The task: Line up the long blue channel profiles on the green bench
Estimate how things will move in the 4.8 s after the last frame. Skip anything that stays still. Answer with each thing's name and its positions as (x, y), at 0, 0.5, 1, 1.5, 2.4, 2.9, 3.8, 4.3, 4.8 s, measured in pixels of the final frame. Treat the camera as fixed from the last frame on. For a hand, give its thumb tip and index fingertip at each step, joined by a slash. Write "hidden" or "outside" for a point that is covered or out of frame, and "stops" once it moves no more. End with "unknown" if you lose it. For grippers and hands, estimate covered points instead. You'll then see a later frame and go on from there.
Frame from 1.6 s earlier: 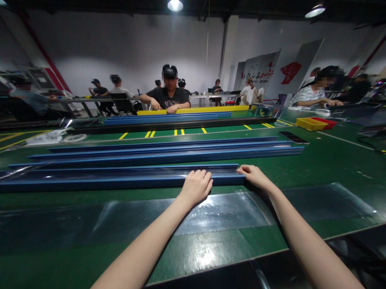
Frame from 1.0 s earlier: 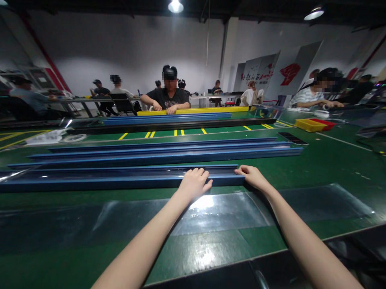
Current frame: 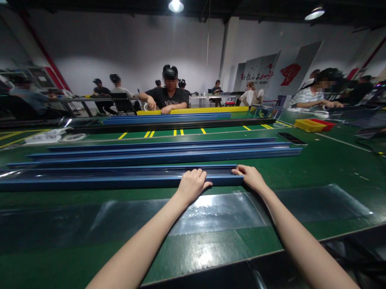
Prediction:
long blue channel profile: (109, 177) (109, 178) (106, 178) (106, 178) (105, 177) (103, 178) (96, 179) stops
right hand: (233, 170)/(239, 177) (232, 170)/(239, 177) (232, 170)/(237, 177) (239, 167)/(241, 170) (230, 168)/(235, 175) (225, 167)/(230, 174) (215, 168)/(220, 174) stops

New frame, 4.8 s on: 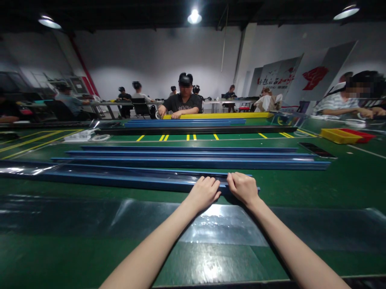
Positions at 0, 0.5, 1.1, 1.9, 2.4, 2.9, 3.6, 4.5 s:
long blue channel profile: (117, 177) (123, 177) (128, 178) (129, 178) (128, 178) (129, 178) (129, 178) (140, 179)
left hand: (220, 193)/(217, 188) (209, 193)/(206, 183) (206, 192)/(202, 185) stops
right hand: (229, 174)/(232, 183) (241, 173)/(244, 183) (251, 174)/(254, 183) (250, 173)/(254, 183) (250, 173)/(253, 183) (246, 175)/(251, 184) (228, 174)/(232, 182) (257, 174)/(261, 184)

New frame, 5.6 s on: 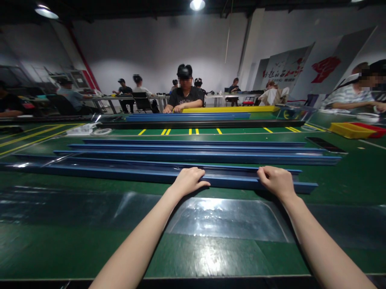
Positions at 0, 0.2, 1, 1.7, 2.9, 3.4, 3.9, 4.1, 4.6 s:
long blue channel profile: (142, 173) (142, 173) (143, 173) (152, 173) (158, 174) (162, 174) (167, 175) stops
left hand: (210, 184)/(202, 179) (210, 184)/(201, 180) (210, 184)/(202, 180) (211, 185)/(207, 175) (210, 187)/(205, 179) (210, 189)/(212, 176) (211, 187)/(209, 180) stops
right hand: (259, 169)/(264, 179) (258, 169)/(263, 179) (232, 170)/(236, 177) (253, 169)/(256, 177) (232, 169)/(235, 177) (241, 168)/(243, 177) (250, 168)/(253, 177) stops

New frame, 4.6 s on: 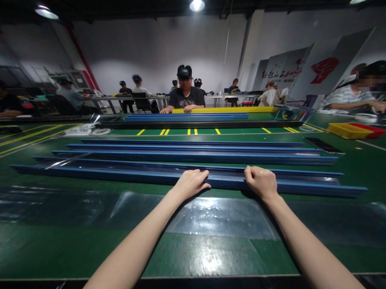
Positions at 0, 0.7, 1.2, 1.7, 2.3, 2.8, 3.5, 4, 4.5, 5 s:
long blue channel profile: (165, 175) (166, 175) (169, 174) (174, 174) (183, 175) (183, 175) (183, 176) (183, 176) (186, 176) (192, 176)
right hand: (247, 167)/(250, 177) (244, 169)/(248, 178) (229, 169)/(233, 178) (238, 168)/(242, 178) (253, 168)/(258, 179) (235, 168)/(238, 178) (235, 168)/(238, 178) (235, 169)/(238, 178) (242, 168)/(246, 178) (252, 168)/(256, 179)

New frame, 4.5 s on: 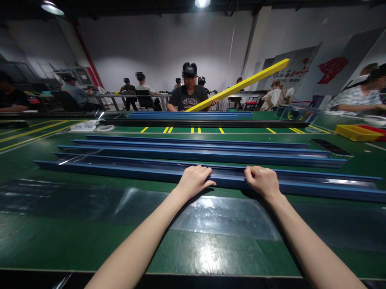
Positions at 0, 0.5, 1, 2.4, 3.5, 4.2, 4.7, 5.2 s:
long blue channel profile: (189, 174) (196, 175) (197, 175) (199, 175) (193, 173) stops
left hand: (216, 184)/(208, 176) (215, 182)/(207, 178) (217, 181)/(207, 178) (213, 184)/(205, 178) (195, 183)/(192, 175) stops
right hand: (247, 168)/(250, 178) (257, 169)/(261, 179) (257, 169)/(261, 179) (257, 170)/(263, 179) (209, 173)/(222, 182) (219, 182)/(225, 179) (219, 180)/(224, 181) (219, 181)/(227, 183)

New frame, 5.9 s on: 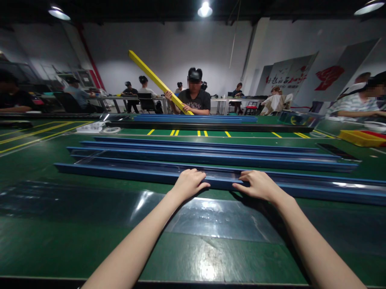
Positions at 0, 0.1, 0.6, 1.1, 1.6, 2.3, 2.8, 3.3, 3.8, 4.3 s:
right hand: (234, 184)/(241, 187) (234, 184)/(241, 187) (234, 184)/(241, 187) (234, 186)/(238, 185) (234, 186)/(240, 183) (232, 186)/(239, 184) (226, 187)/(235, 184) (225, 184)/(233, 184) (222, 183)/(229, 184) (222, 183)/(229, 184)

